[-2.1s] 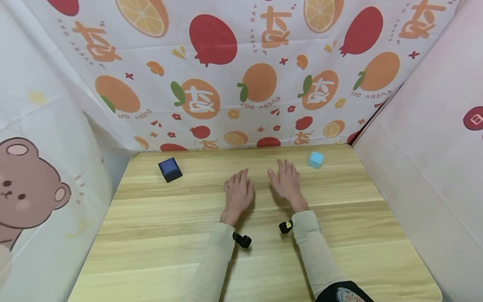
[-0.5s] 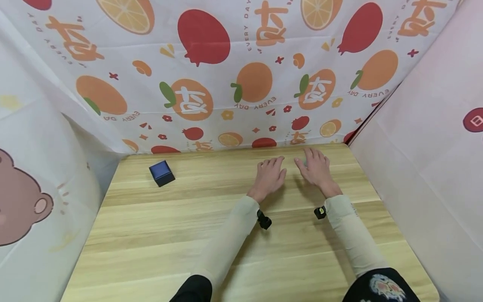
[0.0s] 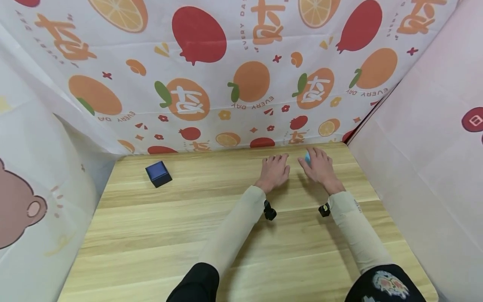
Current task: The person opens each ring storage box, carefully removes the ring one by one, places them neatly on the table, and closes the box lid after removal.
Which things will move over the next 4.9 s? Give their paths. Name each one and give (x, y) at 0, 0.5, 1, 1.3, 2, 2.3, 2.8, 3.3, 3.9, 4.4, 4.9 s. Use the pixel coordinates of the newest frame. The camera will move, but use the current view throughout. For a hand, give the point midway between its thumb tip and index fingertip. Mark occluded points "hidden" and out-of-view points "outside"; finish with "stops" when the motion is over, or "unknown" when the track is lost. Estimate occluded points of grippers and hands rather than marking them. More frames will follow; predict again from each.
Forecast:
left hand: (277, 160) (280, 159) (281, 159) (282, 158) (285, 161) (288, 161) (291, 166) stops

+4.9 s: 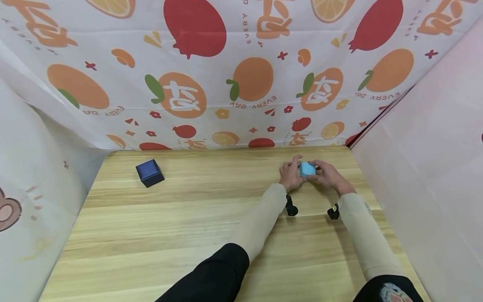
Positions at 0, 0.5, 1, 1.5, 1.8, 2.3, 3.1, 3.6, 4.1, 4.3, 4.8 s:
right hand: (296, 170) (296, 169) (296, 168) (296, 166) (296, 165) (296, 164) (300, 157) (300, 160) (304, 152) (304, 151) (303, 160)

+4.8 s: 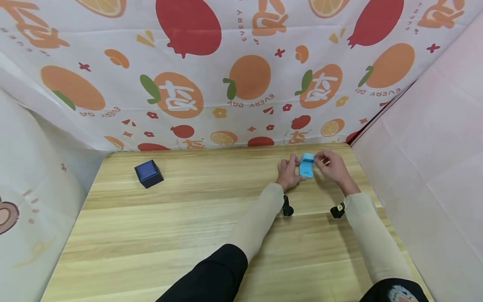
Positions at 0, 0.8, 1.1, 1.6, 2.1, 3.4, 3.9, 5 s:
right hand: (303, 159) (298, 173) (297, 174) (297, 175) (297, 174) (297, 173) (297, 173) (299, 169)

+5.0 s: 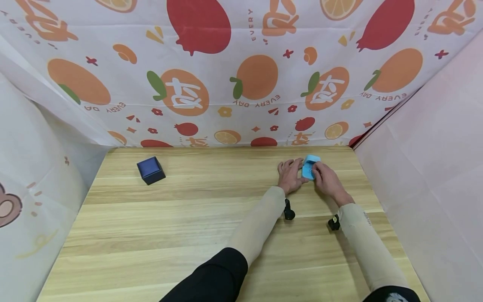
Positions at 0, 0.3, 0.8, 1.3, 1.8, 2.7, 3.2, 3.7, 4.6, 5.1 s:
right hand: (302, 171) (303, 171) (304, 171) (305, 172) (305, 172) (304, 185) (304, 191) (303, 191) (305, 189) (306, 179)

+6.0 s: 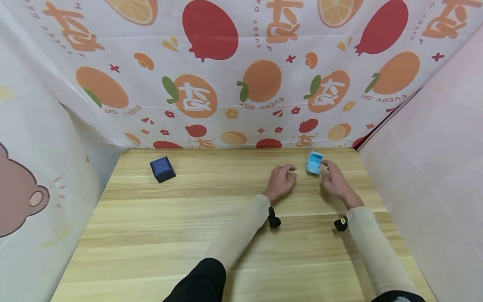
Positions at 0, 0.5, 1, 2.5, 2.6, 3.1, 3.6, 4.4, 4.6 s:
dark navy ring box: (162, 169) (162, 169) (162, 169) (162, 169) (162, 169) (164, 168) (176, 169) (188, 170) (188, 171)
left hand: (284, 171) (262, 166) (227, 160) (138, 177) (139, 176) (142, 171) (155, 170) (167, 173) (167, 173)
right hand: (311, 168) (299, 156) (282, 146) (202, 162) (199, 163) (193, 167) (188, 171) (178, 169) (179, 168)

